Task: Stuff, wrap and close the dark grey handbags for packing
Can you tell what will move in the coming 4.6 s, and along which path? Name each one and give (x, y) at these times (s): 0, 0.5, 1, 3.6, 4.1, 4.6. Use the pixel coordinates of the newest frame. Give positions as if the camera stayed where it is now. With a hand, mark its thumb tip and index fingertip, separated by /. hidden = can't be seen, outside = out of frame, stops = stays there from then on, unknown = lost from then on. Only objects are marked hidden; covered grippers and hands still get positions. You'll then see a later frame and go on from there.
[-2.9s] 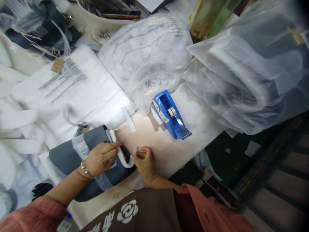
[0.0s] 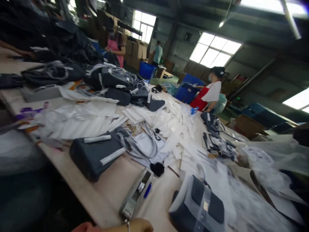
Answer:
dark grey handbag: (98, 153) (98, 153) (94, 152) (70, 129) stops
grey strap in clear plastic sleeve: (142, 147) (142, 147) (142, 147) (112, 149) (104, 151) (108, 159)

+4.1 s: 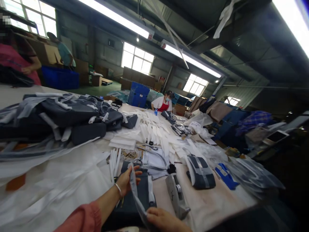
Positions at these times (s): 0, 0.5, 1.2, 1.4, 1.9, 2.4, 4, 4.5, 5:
grey strap in clear plastic sleeve: (137, 197) (141, 200) (153, 192) (159, 171) (132, 179) (133, 171) (141, 172) (132, 182) (121, 193)
left hand: (134, 166)/(138, 167) (141, 178)/(146, 179) (134, 159)/(141, 161) (129, 152)/(136, 158) (127, 184)/(134, 184) (121, 195)/(121, 198) (128, 219)/(138, 216) unknown

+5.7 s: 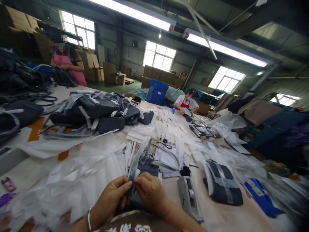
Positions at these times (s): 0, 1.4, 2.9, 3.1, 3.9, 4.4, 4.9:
grey strap in clear plastic sleeve: (135, 169) (127, 185) (131, 172) (131, 172) (130, 179) (128, 178) (126, 178)
left hand: (132, 182)/(129, 191) (134, 188)/(136, 193) (133, 178)/(134, 177) (133, 177)/(135, 173) (134, 184)/(133, 184) (131, 182)/(131, 187) (127, 181)/(132, 180)
right hand: (137, 185)/(134, 186) (132, 178)/(135, 179) (135, 174)/(133, 174) (137, 172)/(135, 175) (134, 177)/(134, 175) (132, 183)/(128, 176) (131, 179)/(128, 179)

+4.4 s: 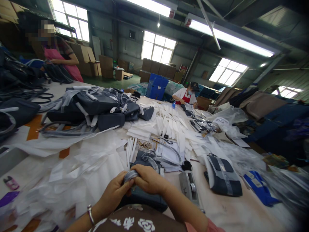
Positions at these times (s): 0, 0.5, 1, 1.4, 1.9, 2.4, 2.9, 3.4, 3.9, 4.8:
grey strap in clear plastic sleeve: (130, 176) (129, 176) (128, 185) (129, 183) (130, 184) (132, 178) (133, 178) (134, 174) (136, 174) (140, 166)
left hand: (133, 180)/(134, 185) (130, 179)/(135, 178) (133, 186)/(131, 189) (133, 187)/(132, 188) (129, 192)/(129, 197) (133, 185)/(133, 188) (134, 181)/(132, 189) (136, 173)/(135, 180) (138, 176)/(137, 183) (143, 167)/(141, 173)
right hand: (135, 181)/(131, 174) (134, 177)/(130, 177) (133, 188)/(130, 182) (133, 183)/(132, 179) (132, 182)/(129, 178) (135, 176)/(132, 173) (134, 181)/(133, 176) (133, 178)/(134, 173) unknown

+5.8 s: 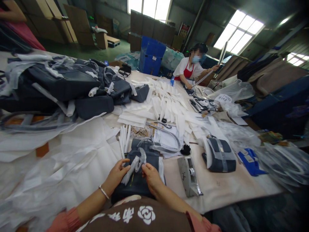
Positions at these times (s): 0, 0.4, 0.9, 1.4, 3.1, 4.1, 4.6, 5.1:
grey strap in clear plastic sleeve: (140, 161) (139, 162) (134, 161) (135, 162) (137, 158) (136, 161) (136, 163) (134, 164)
left hand: (132, 168)/(131, 163) (134, 170)/(131, 169) (131, 170)/(131, 168) (134, 169)/(135, 169) (135, 167)/(137, 168) (133, 166)/(134, 171) stops
right hand: (142, 166)/(140, 169) (141, 169)/(141, 174) (133, 173)/(132, 172) (133, 174)/(129, 174) (137, 164)/(135, 165) (135, 160)/(136, 167) (122, 144)/(122, 143) (118, 137)/(119, 139)

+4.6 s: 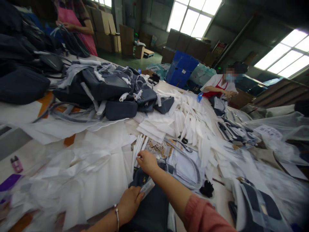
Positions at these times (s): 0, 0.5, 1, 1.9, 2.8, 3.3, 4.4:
dark grey handbag: (151, 203) (146, 196) (146, 203) (145, 215) (143, 210) stops
small strip of clear tape: hidden (133, 148) (158, 176) (154, 207) (144, 211) (142, 217) (148, 200)
right hand: (138, 159)/(138, 158) (135, 148)/(135, 151) (161, 180)/(164, 182) (159, 219)/(160, 212) (146, 218)/(149, 212) (146, 219)/(149, 223) (150, 204)/(151, 206)

